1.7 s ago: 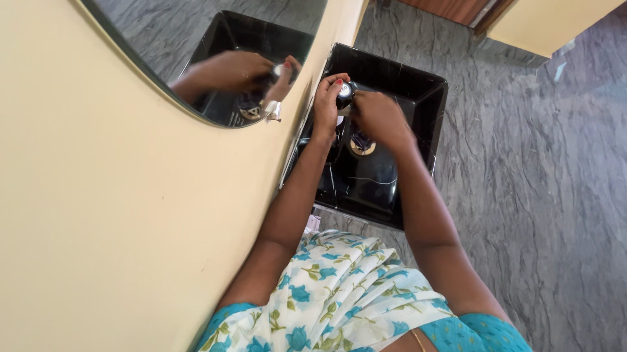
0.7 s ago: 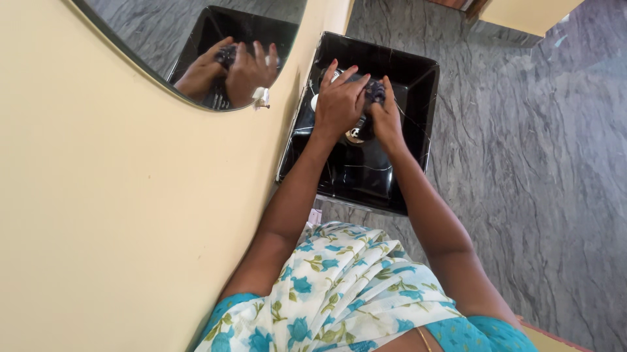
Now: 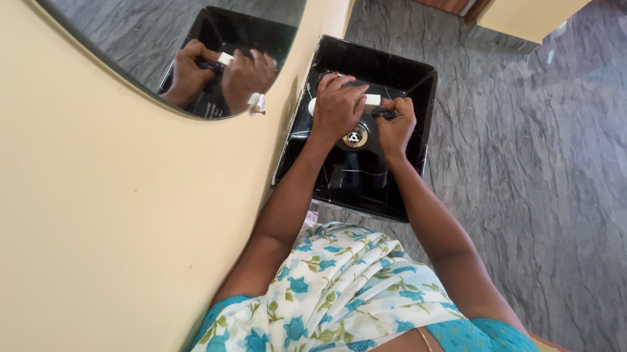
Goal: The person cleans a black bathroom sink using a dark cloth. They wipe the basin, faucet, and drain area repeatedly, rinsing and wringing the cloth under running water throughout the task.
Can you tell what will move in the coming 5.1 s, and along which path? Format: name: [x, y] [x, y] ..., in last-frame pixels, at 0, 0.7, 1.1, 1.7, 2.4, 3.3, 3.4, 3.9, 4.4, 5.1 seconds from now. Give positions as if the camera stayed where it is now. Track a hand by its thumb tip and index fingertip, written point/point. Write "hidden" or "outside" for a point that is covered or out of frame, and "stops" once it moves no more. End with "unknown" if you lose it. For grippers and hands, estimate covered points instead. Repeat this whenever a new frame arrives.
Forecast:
dark patterned cloth: [383, 113] [369, 131] [376, 130] [391, 107] [387, 100] [382, 94] [387, 96] [374, 99] [388, 96] [382, 90]
left hand: [365, 97]/[365, 87] [366, 99]/[366, 91] [367, 98]/[367, 90] [380, 93]/[377, 85] [362, 94]/[365, 83] [369, 91]/[358, 55] [383, 106]/[370, 63] [360, 84]/[365, 87] [361, 85]/[364, 77] [331, 70]/[335, 63]
right hand: [380, 115]/[386, 112] [367, 114]/[379, 108] [382, 107]/[369, 108] [404, 92]/[395, 84] [417, 93]/[415, 81] [408, 92]/[397, 92] [413, 92]/[402, 92] [396, 102]/[395, 84] [413, 95]/[426, 71] [366, 112]/[359, 96]

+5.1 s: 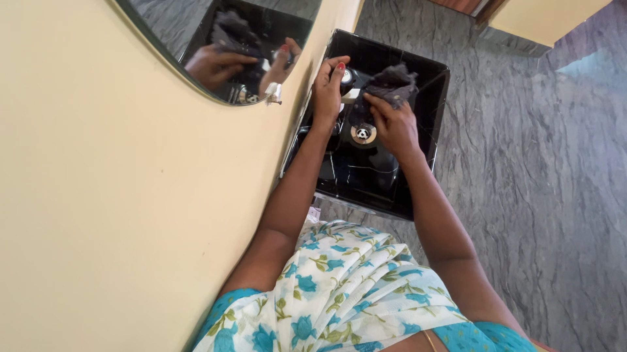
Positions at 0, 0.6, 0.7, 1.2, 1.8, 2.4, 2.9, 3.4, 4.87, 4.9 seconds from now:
dark patterned cloth: [393, 85] [352, 98] [356, 104] [377, 98] [339, 83] [343, 86] [342, 81] [360, 92] [388, 100] [389, 102]
left hand: [341, 63]/[346, 57] [349, 66]/[352, 60] [348, 66]/[352, 60] [346, 65]/[354, 61] [333, 81]/[341, 47] [322, 57]/[330, 40] [314, 61]/[331, 48] [322, 62]/[337, 50] [338, 60]/[353, 57] [339, 60]/[354, 57]
right hand: [376, 107]/[370, 91] [350, 104]/[363, 98] [350, 107]/[366, 100] [381, 108]/[387, 93] [333, 89]/[331, 69] [323, 70]/[330, 76] [340, 100]/[361, 69] [343, 128]/[355, 100] [391, 101]/[380, 104] [392, 102]/[380, 104]

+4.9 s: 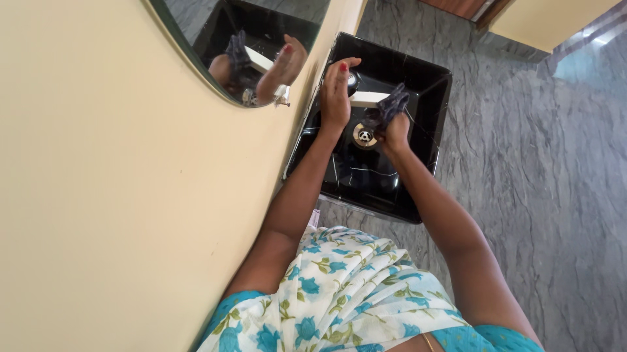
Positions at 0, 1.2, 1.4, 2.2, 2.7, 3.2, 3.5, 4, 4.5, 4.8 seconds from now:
dark patterned cloth: [391, 106] [337, 117] [343, 122] [356, 95] [363, 81] [346, 135] [327, 137] [319, 151] [312, 164] [316, 175]
left hand: [343, 65]/[357, 61] [336, 61]/[339, 57] [342, 67]/[347, 62] [349, 67]/[347, 58] [350, 66]/[348, 59] [350, 71]/[328, 45] [347, 81]/[330, 55] [350, 80]/[330, 56] stops
right hand: [394, 106]/[381, 108] [326, 148]/[324, 125] [341, 131]/[347, 117] [340, 73]/[339, 66] [364, 86]/[361, 83] [340, 142]/[351, 132] [318, 156]/[312, 140] [308, 159]/[299, 140] [301, 175]/[293, 161] [322, 182]/[316, 178]

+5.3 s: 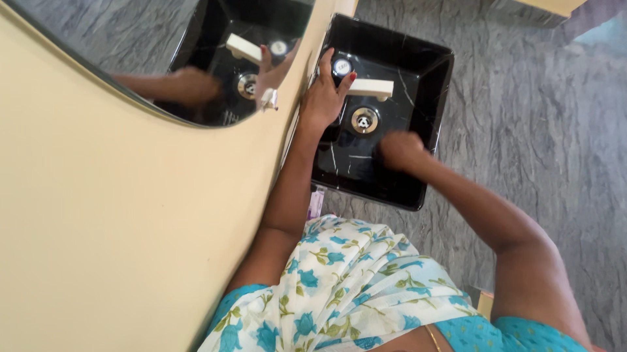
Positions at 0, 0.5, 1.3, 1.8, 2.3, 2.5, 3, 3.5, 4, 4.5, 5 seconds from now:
dark patterned cloth: [380, 154] [371, 120] [352, 158] [384, 120] [364, 167] [384, 178] [340, 166] [381, 151] [369, 140] [366, 135] [372, 137]
left hand: [352, 76]/[325, 51] [348, 138]/[325, 96] [359, 130]/[327, 100] [358, 131]/[326, 97] [357, 137]/[340, 109] [355, 137]/[344, 115] [355, 129]/[351, 121] [369, 139]/[362, 126] [357, 127]/[352, 130] [342, 113]/[340, 114] [369, 141]/[367, 120]
right hand: [389, 159]/[391, 154] [378, 130]/[373, 125] [354, 165]/[348, 161] [391, 127]/[385, 120] [369, 175]/[365, 170] [388, 184]/[382, 182] [340, 172]/[339, 165] [380, 138]/[378, 135] [387, 134]/[383, 126] [393, 127]/[388, 125] [375, 141]/[376, 129]

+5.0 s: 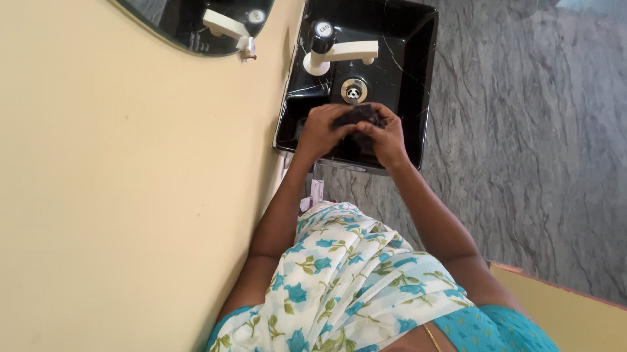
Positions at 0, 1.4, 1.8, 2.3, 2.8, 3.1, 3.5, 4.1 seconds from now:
dark patterned cloth: [359, 121] [438, 50] [405, 124] [401, 85] [408, 45] [410, 44] [406, 50] [395, 128]
left hand: [355, 126]/[351, 104] [381, 80]/[394, 68] [369, 144]/[372, 132] [390, 131]/[389, 108] [400, 135]/[398, 95] [403, 134]/[401, 93] [408, 121]/[400, 96] [406, 93]/[396, 92]
right hand: [362, 125]/[363, 113] [490, 59]/[489, 59] [439, 151]/[440, 139] [398, 94]/[421, 58] [401, 39]/outside [405, 36]/[423, 16] [401, 49]/[431, 25] [391, 128]/[421, 108]

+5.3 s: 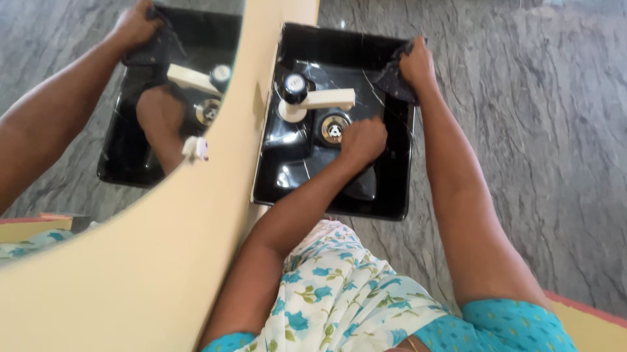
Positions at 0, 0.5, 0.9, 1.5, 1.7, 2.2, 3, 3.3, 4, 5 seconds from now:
dark patterned cloth: [396, 77] [399, 112] [390, 184] [391, 94] [391, 96] [393, 94] [393, 161] [386, 204] [337, 178] [344, 231]
left hand: [380, 128]/[374, 130] [380, 121]/[373, 123] [387, 150]/[392, 120] [382, 146]/[385, 114] [381, 145]/[385, 113] [376, 138]/[373, 112] [403, 229]/[389, 184] [380, 209]/[379, 190] [329, 160]/[328, 143] [296, 215]/[291, 206]
right hand: [405, 52]/[415, 43] [392, 103]/[417, 91] [388, 176]/[414, 152] [387, 91]/[414, 73] [387, 82]/[415, 59] [388, 83]/[415, 54] [391, 178]/[385, 181] [400, 164]/[390, 178] [345, 194]/[347, 181] [330, 241]/[327, 214]

